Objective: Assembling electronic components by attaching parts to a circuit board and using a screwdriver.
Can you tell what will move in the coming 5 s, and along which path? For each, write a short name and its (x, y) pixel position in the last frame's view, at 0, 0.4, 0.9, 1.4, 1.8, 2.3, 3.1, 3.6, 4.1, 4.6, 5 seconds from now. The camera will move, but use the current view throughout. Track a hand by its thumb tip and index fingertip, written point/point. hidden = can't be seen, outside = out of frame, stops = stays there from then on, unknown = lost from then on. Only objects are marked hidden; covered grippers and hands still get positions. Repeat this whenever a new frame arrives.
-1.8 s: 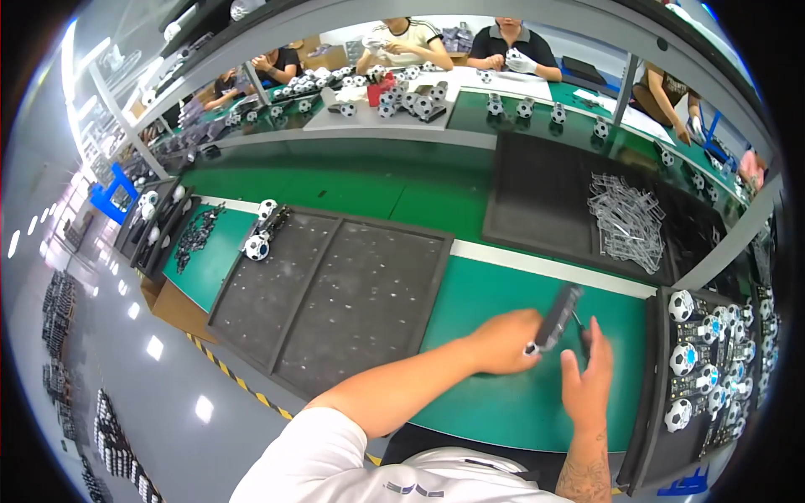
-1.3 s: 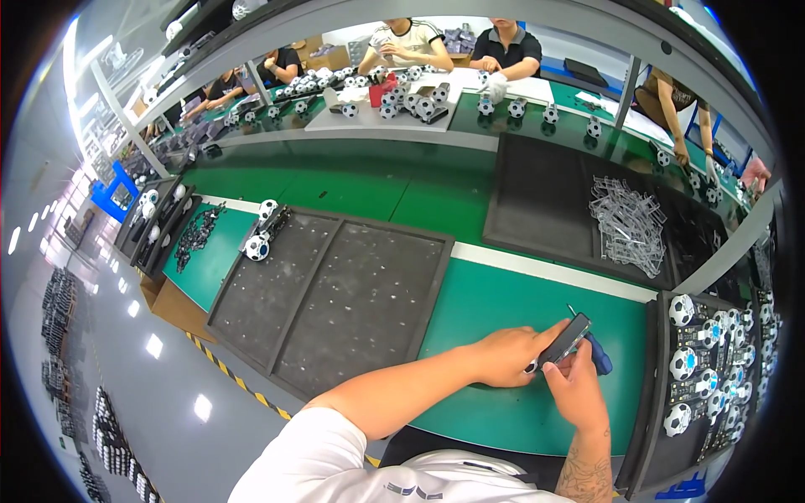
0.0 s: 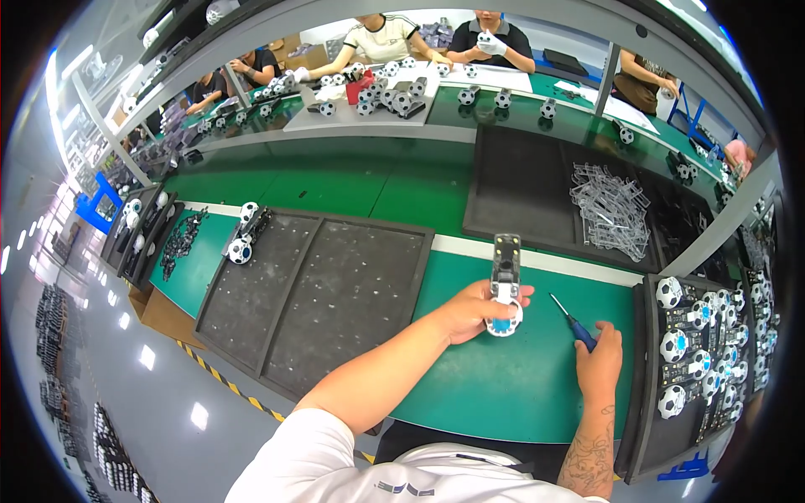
soccer-ball device with black circuit-board body: (504, 287) (496, 279) (501, 283) (495, 274) (491, 272) (492, 273) (491, 274) (493, 281) (490, 271) (501, 281) (509, 288)
blue-handled screwdriver: (575, 326) (558, 330) (570, 329) (539, 339) (533, 337) (532, 339) (531, 337) (530, 338) (529, 339) (538, 346) (559, 335)
clear plastic cover: (506, 262) (493, 256) (500, 261) (491, 253) (486, 251) (487, 253) (487, 254) (489, 258) (485, 250) (497, 263) (518, 281)
left hand: (509, 312)/(518, 291) (511, 304)/(514, 295) (513, 306)/(515, 298) (515, 308)/(512, 287) (514, 309)/(510, 290) (514, 307)/(509, 289) (512, 306)/(509, 287) (511, 305)/(512, 288) (510, 308)/(509, 286) (520, 332)/(519, 300) (510, 329)/(513, 304)
right hand: (579, 352)/(595, 333) (565, 357)/(570, 343) (564, 350)/(564, 336) (531, 362)/(534, 332) (525, 362)/(531, 330) (525, 365)/(529, 332) (518, 362)/(525, 330) unknown

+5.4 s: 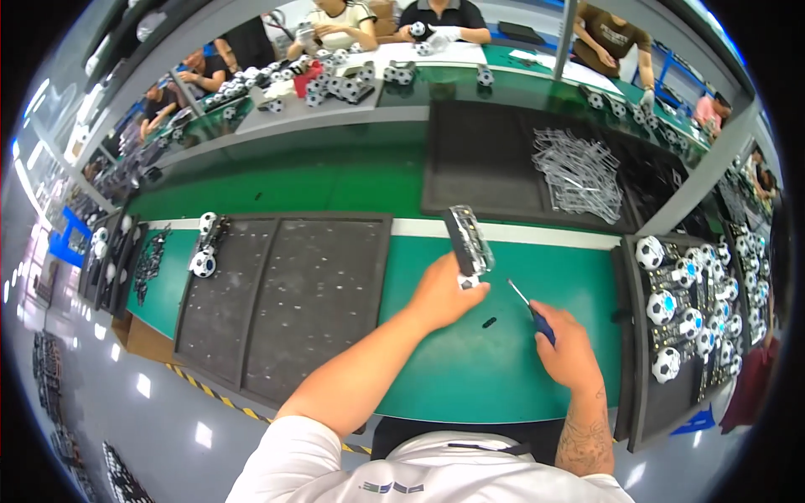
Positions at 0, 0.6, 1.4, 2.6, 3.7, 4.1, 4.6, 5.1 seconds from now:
soccer-ball device with black circuit-board body: (468, 248) (452, 241) (441, 236) (438, 237) (462, 244) (493, 277) (512, 330) (720, 345)
blue-handled screwdriver: (536, 316) (499, 344) stops
clear plastic cover: (472, 239) (446, 224) (438, 219) (430, 220) (532, 222) hidden hidden hidden
small black plastic piece: (489, 322) (489, 322) (466, 314) hidden hidden hidden hidden hidden
left hand: (480, 288)/(473, 266) (471, 274)/(465, 257) (465, 263)/(461, 248) (462, 257)/(457, 245) (474, 285)/(469, 269) (484, 321)/(488, 303) (481, 339)/(498, 313) (472, 273)/(481, 268)
right hand: (541, 340)/(535, 308) (578, 306)/(594, 288) (481, 326)/(471, 311) (605, 189)/(598, 183) (537, 239)/(551, 240) (546, 243)/(526, 202) (570, 332)/(572, 317) (717, 397)/(723, 392)

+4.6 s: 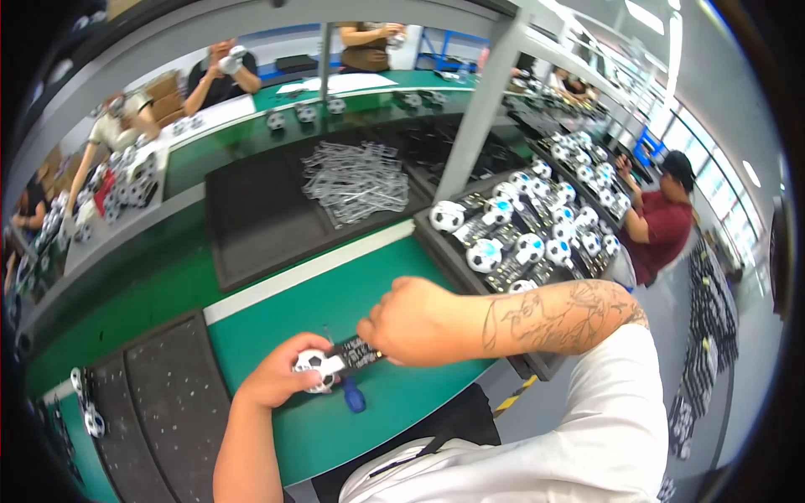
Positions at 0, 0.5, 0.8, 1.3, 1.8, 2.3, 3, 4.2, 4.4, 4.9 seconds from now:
soccer-ball device with black circuit-board body: (336, 362) (572, 248) (564, 299) (546, 295) (549, 291) (551, 296) (559, 290) stops
blue-handled screwdriver: (350, 389) (350, 389) (350, 389) (350, 389) (350, 389) (350, 389) (350, 389) (341, 394) (346, 372) (373, 243)
soccer-ball device with black circuit-board body: (92, 412) (92, 412) (92, 412) (92, 412) (92, 412) (92, 412) (92, 412) (107, 397) (118, 371) (332, 340)
left hand: (323, 380)/(327, 349) (282, 328)/(291, 318) (286, 332)/(294, 322) (295, 340)/(304, 330) (305, 347)/(312, 335) (307, 350)/(314, 339) (313, 335)/(313, 329) (101, 397)/(101, 396) (109, 384)/(122, 371) (338, 348)/(344, 333)
right hand: (398, 332)/(391, 318) (606, 285)/(611, 277) (590, 330)/(593, 329) (529, 335)/(550, 309) (552, 306)/(565, 304) (551, 307)/(551, 314) (563, 305)/(567, 306) (368, 399)/(359, 383) (369, 378)/(361, 364) (362, 265)/(358, 261)

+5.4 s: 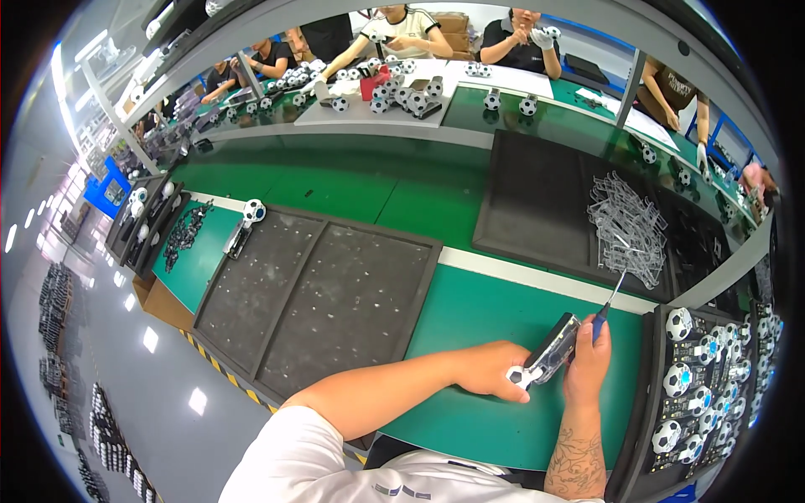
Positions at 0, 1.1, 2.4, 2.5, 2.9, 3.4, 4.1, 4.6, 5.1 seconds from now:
blue-handled screwdriver: (604, 312) (524, 348) (523, 348) (524, 348) (519, 345) stops
soccer-ball device with black circuit-board body: (545, 355) (504, 275) (503, 282) (504, 283) (511, 297) (495, 273) (499, 275) (494, 274) (498, 283)
left hand: (517, 396)/(524, 383) (509, 320)/(510, 293) (506, 321)/(505, 300) (506, 322)/(505, 301) (509, 312)/(511, 302) (502, 307)/(499, 286) (509, 312)/(500, 284) (509, 314)/(502, 293) (505, 306)/(505, 292)
right hand: (584, 326)/(582, 322) (521, 361)/(521, 340) (521, 361)/(521, 341) (520, 361)/(521, 340) (514, 356)/(515, 338) (518, 354)/(519, 337) (519, 354)/(520, 337) (515, 355)/(513, 339) (511, 352)/(509, 337)

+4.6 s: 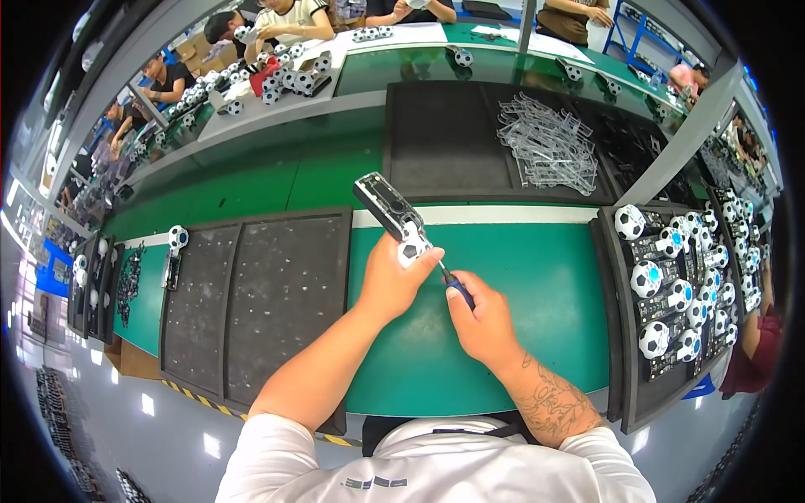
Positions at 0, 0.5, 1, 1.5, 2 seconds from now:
blue-handled screwdriver: (453, 282) (450, 280) (455, 282) (458, 284) (473, 280)
soccer-ball device with black circuit-board body: (396, 220) (400, 228) (400, 219) (410, 226) (427, 233)
left hand: (436, 257)/(423, 238) (429, 250)/(427, 237) (432, 260)/(425, 237) (446, 277)/(432, 242) (438, 280)/(435, 251)
right hand: (456, 297)/(450, 281) (450, 295)/(444, 280) (458, 299)/(454, 279) (459, 299)/(458, 277) (480, 300)/(474, 285)

